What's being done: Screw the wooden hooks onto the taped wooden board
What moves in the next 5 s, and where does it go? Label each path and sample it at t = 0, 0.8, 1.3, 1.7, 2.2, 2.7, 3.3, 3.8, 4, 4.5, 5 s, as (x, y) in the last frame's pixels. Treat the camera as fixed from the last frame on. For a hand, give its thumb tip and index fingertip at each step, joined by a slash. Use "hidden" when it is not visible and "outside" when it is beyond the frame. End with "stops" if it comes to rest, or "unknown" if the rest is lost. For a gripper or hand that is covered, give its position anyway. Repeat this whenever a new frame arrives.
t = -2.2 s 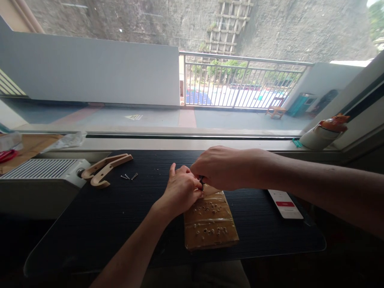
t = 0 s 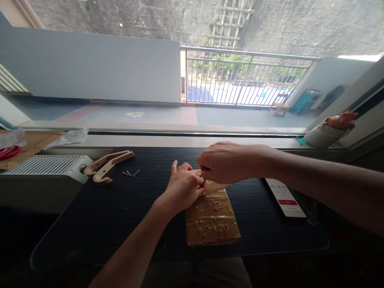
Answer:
small black-handled screwdriver: (205, 179) (208, 171) (207, 176) (205, 177) (207, 169) (206, 175) (207, 174) (206, 176) (205, 177) (204, 178) (208, 175)
wooden hook: (209, 186) (209, 188) (210, 186) (208, 188) (209, 187) (209, 187) (209, 187) (209, 187) (209, 187) (208, 187) (200, 191)
left hand: (204, 191)/(200, 195) (205, 191)/(200, 195) (205, 191)/(201, 195) (205, 190)/(201, 194) (203, 189)/(201, 195) (202, 189)/(200, 195) (203, 190)/(200, 195) (201, 187)/(201, 194) (202, 188)/(201, 194) (202, 190)/(202, 195) (183, 193)/(179, 180)

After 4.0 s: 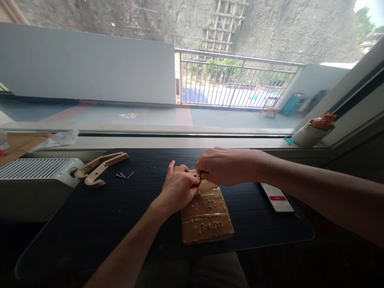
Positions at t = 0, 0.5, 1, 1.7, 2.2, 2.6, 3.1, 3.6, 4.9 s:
small black-handled screwdriver: (200, 175) (199, 176) (202, 174) (183, 181) (186, 175) (190, 180) (189, 178) (191, 178) (187, 174)
taped wooden board: (206, 210) (206, 210) (206, 210) (193, 211) (194, 212) (195, 212) (196, 213) stops
wooden hook: (204, 186) (203, 186) (195, 190) (180, 194) (183, 193) (185, 192) (188, 190) stops
left hand: (197, 186)/(196, 193) (198, 188)/(197, 193) (179, 192)/(174, 180) (166, 204)/(160, 195) unknown
right hand: (205, 173)/(212, 181) (204, 173)/(209, 177) (206, 173)/(209, 176) (189, 180)/(192, 186) (191, 173)/(190, 179) (191, 179)/(198, 186) (193, 175)/(197, 181) (198, 178)/(194, 181) (189, 176)/(191, 177)

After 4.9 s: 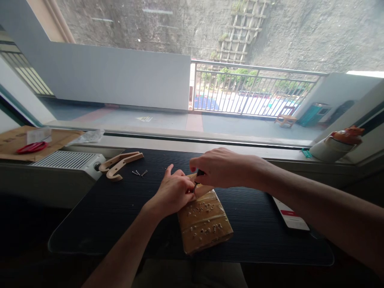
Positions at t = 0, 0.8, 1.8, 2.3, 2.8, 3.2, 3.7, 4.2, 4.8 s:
wooden hook: (200, 191) (200, 191) (200, 189) (201, 189) (191, 195) (192, 193) (191, 193) (199, 192) (201, 189)
left hand: (194, 194)/(189, 200) (194, 194)/(192, 200) (194, 193)/(192, 200) (195, 193)/(192, 200) (173, 195)/(164, 173) (177, 194)/(174, 184) (174, 197)/(172, 179) (191, 191)/(198, 191) (194, 191)/(192, 198)
right hand: (201, 177)/(202, 179) (199, 175)/(195, 174) (197, 176)/(203, 179) (197, 175)/(202, 179) (198, 175)/(198, 176) (197, 175)/(199, 177) (191, 175)/(192, 176) (196, 177)/(196, 179) (202, 174)/(200, 173)

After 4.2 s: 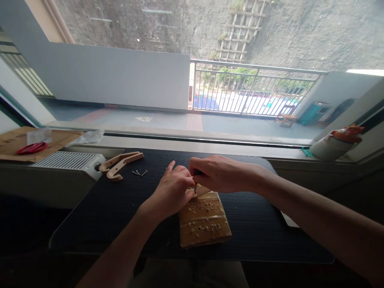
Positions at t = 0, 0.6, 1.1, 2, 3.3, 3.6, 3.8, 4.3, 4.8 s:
small black-handled screwdriver: (197, 176) (201, 171) (201, 172) (201, 172) (200, 171) (201, 171) (203, 159) (205, 158) (199, 158)
taped wooden board: (203, 214) (203, 214) (203, 213) (203, 213) (204, 213) (204, 216) (208, 201) (208, 195) (209, 199)
wooden hook: (199, 191) (202, 188) (202, 189) (202, 189) (203, 187) (197, 190) (201, 179) (198, 179) (197, 182)
left hand: (192, 191)/(199, 190) (195, 191)/(192, 198) (194, 190)/(192, 197) (195, 191)/(193, 197) (197, 191)/(194, 196) (190, 191)/(188, 195) (195, 184)/(191, 188) (196, 176)/(198, 178) (197, 177)/(195, 180)
right hand: (197, 177)/(197, 179) (203, 173)/(201, 172) (200, 173)/(204, 176) (204, 173)/(204, 178) (201, 172)/(203, 174) (201, 171)/(200, 171) (202, 161)/(199, 159) (205, 157)/(198, 153) (199, 158)/(193, 156)

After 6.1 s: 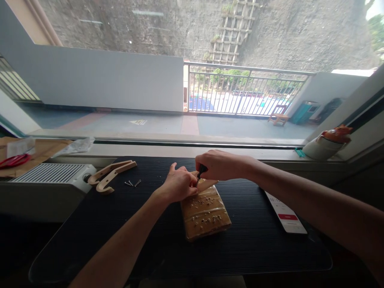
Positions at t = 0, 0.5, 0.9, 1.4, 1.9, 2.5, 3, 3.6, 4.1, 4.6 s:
small black-handled screwdriver: (201, 170) (200, 172) (201, 170) (201, 169) (202, 170) (204, 180) stops
taped wooden board: (204, 209) (204, 209) (204, 208) (204, 208) (204, 209) (203, 222) stops
wooden hook: (202, 186) (202, 185) (201, 185) (201, 185) (197, 189) (200, 198) (198, 199) (200, 200) stops
left hand: (197, 190)/(193, 193) (196, 190)/(194, 193) (197, 189)/(194, 193) (196, 190)/(193, 193) (193, 192)/(192, 188) (188, 200)/(190, 204) (185, 225)/(194, 214) (201, 228)/(200, 203) (209, 221)/(204, 199) (208, 220)/(203, 198)
right hand: (204, 174)/(201, 173) (203, 174)/(202, 176) (204, 171)/(200, 174) (204, 174)/(200, 175) (203, 174)/(203, 175) (207, 184)/(206, 186) (203, 184)/(205, 185) (201, 184)/(200, 185) (204, 185)/(204, 183) (206, 181)/(204, 185)

